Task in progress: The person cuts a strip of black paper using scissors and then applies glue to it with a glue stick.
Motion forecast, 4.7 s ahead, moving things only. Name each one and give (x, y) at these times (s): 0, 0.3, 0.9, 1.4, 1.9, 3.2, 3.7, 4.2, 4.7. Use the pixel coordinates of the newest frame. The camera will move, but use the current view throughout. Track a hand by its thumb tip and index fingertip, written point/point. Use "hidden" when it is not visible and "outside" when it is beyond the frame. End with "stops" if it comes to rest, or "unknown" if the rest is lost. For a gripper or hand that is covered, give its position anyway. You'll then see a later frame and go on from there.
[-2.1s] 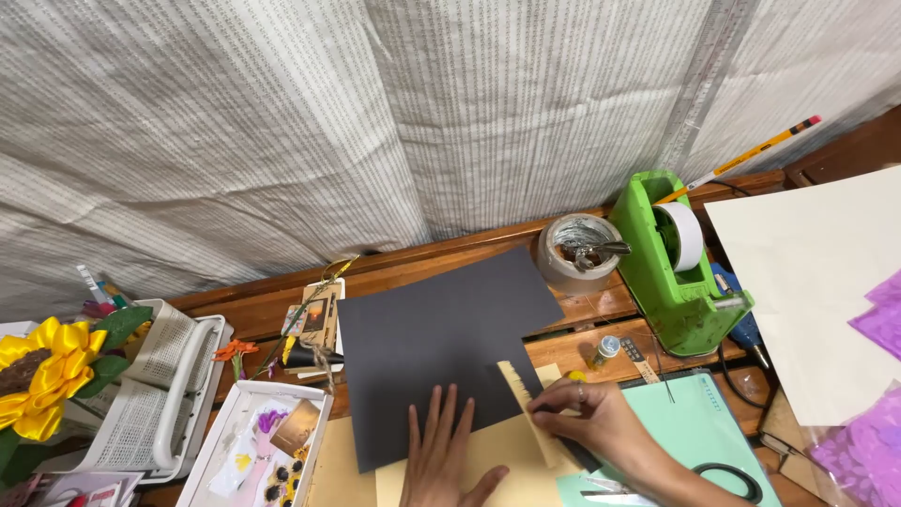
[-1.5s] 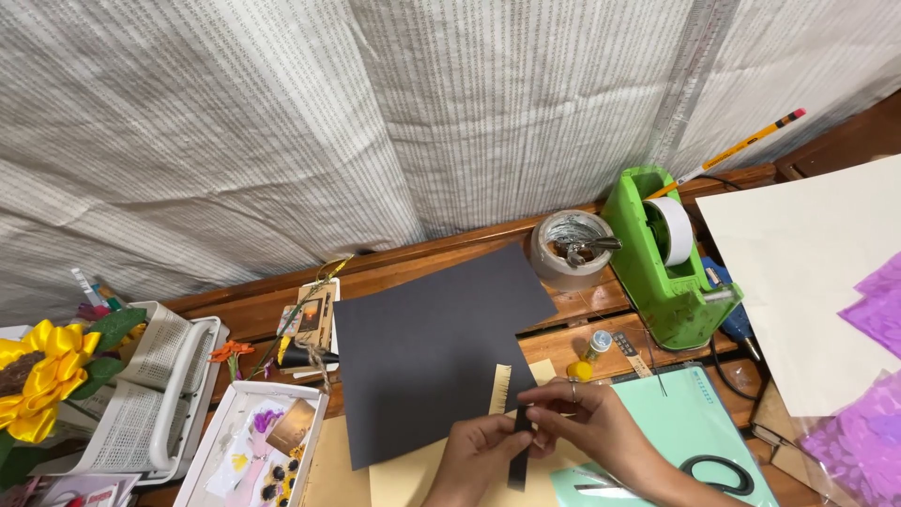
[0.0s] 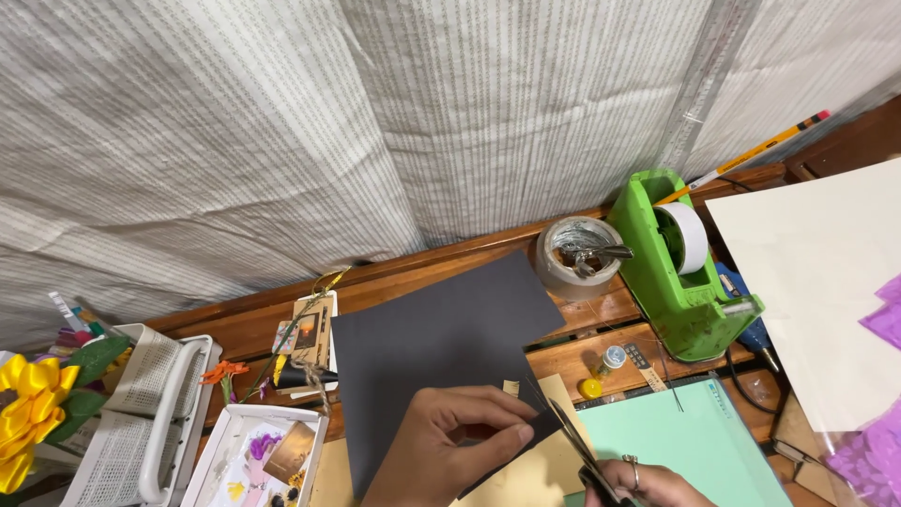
right hand: (606, 481)/(584, 495) outside outside outside outside stops

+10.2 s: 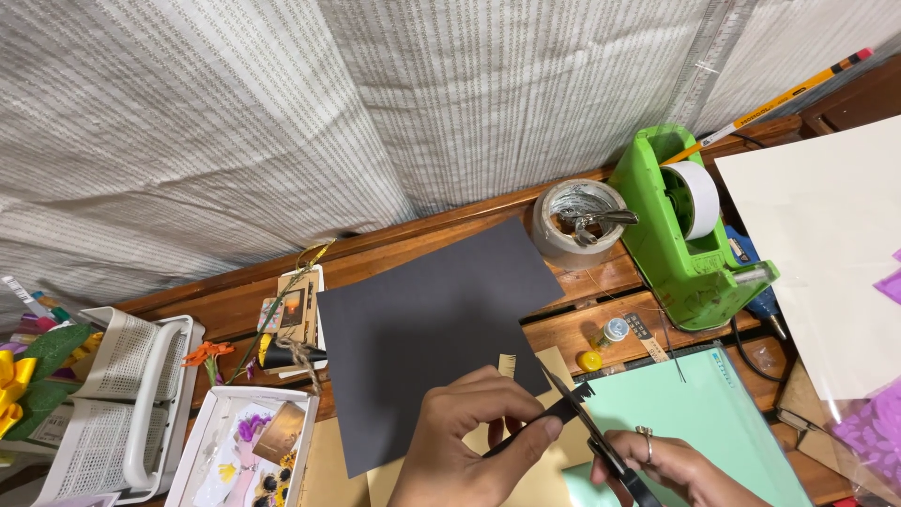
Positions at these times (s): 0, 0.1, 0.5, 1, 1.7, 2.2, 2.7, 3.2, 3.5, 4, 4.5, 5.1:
right hand: (633, 499)/(593, 482) (630, 502)/(592, 481) (628, 489)/(591, 482) (626, 499)/(594, 485) (621, 498)/(593, 488) (617, 496)/(589, 487) (622, 504)/(588, 493) (615, 501)/(589, 492) (610, 494)/(592, 493) (624, 500)/(596, 493) (615, 505)/(594, 489) (625, 502)/(590, 487)

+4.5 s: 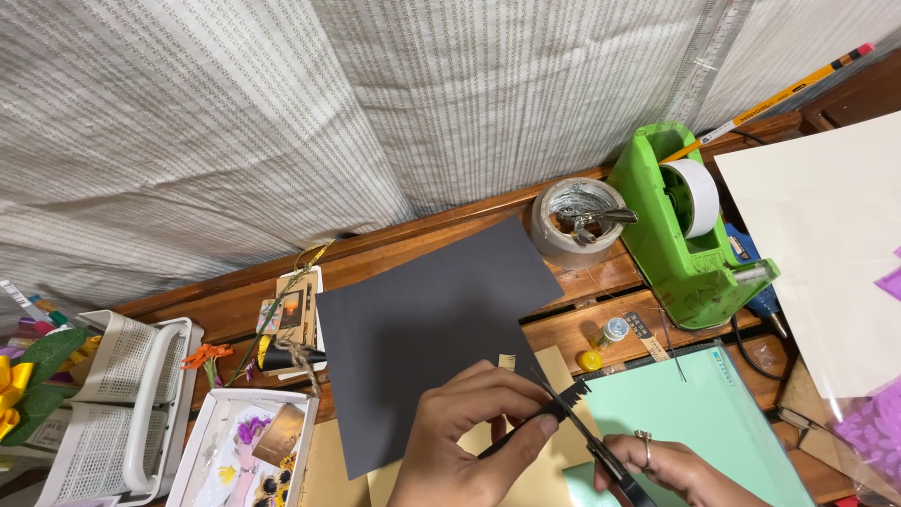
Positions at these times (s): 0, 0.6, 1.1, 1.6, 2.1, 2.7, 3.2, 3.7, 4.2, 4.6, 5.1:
left hand: (556, 417)/(551, 434) (559, 419)/(550, 436) (557, 419)/(555, 435) (558, 407)/(556, 415) (566, 409)/(569, 419) stops
right hand: (614, 504)/(594, 489) (624, 501)/(589, 486) outside/(591, 487) (628, 499)/(592, 484) (612, 479)/(592, 481) (612, 464)/(592, 480) (617, 459)/(589, 481) (615, 468)/(586, 482) (623, 499)/(585, 483) stops

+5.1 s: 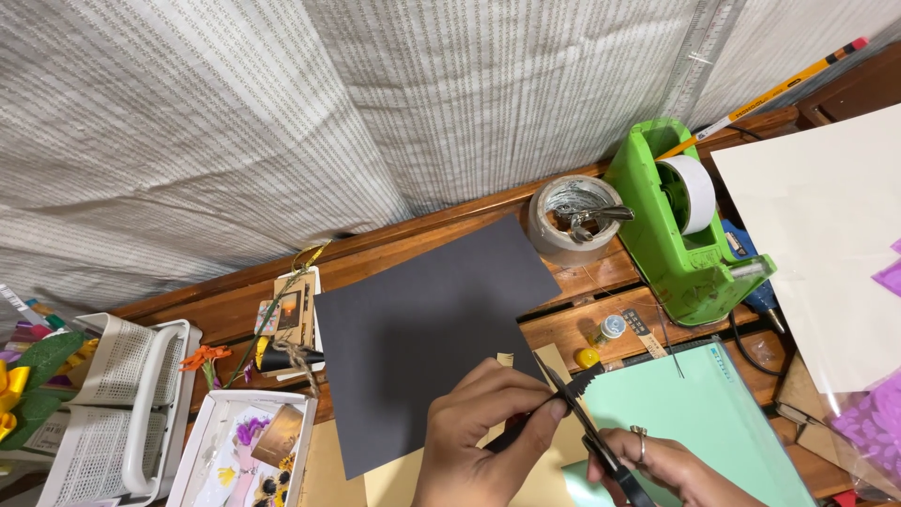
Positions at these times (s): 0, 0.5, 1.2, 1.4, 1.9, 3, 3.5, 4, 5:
black paper strip: (552, 400) (554, 401) (556, 400) (557, 398) (558, 393) (563, 392) (562, 392) (570, 394) (570, 395)
right hand: (616, 500)/(586, 481) (616, 502)/(588, 480) (615, 466)/(587, 475) (614, 474)/(584, 479) (609, 493)/(584, 480) (613, 501)/(584, 473) (614, 502)/(587, 466) (617, 470)/(584, 476) (619, 501)/(584, 471)

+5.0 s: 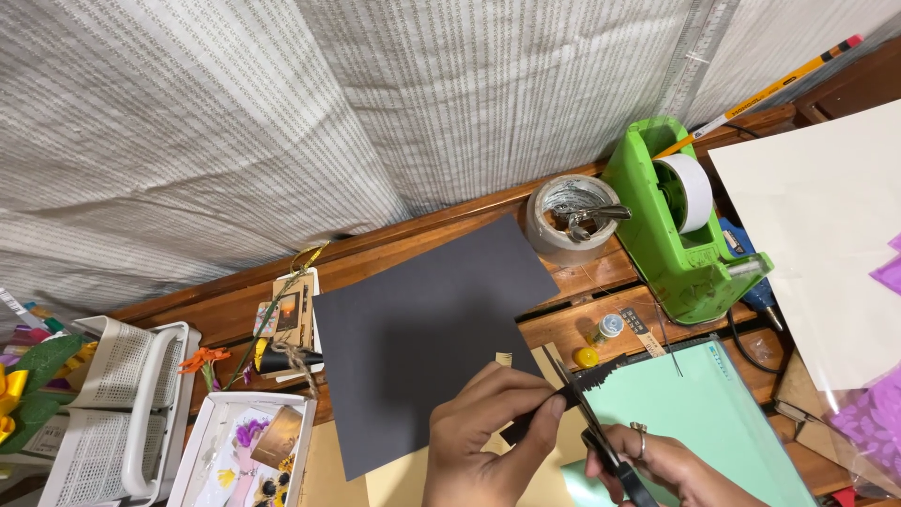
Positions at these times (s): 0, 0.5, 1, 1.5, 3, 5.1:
black paper strip: (569, 393) (568, 393) (569, 391) (569, 387) (560, 389) (530, 387)
black-handled scissors: (598, 431) (597, 430) (597, 430) (597, 430) (599, 428) (577, 408)
left hand: (558, 396)/(563, 414) (559, 397)/(564, 416) (560, 395)/(561, 414) (562, 393)/(560, 413) (551, 394)/(561, 399) (533, 395)/(529, 434)
right hand: (619, 499)/(584, 470) (615, 439)/(584, 475) (617, 465)/(583, 472) (619, 495)/(581, 465) (615, 493)/(590, 457) (588, 479)/(569, 451)

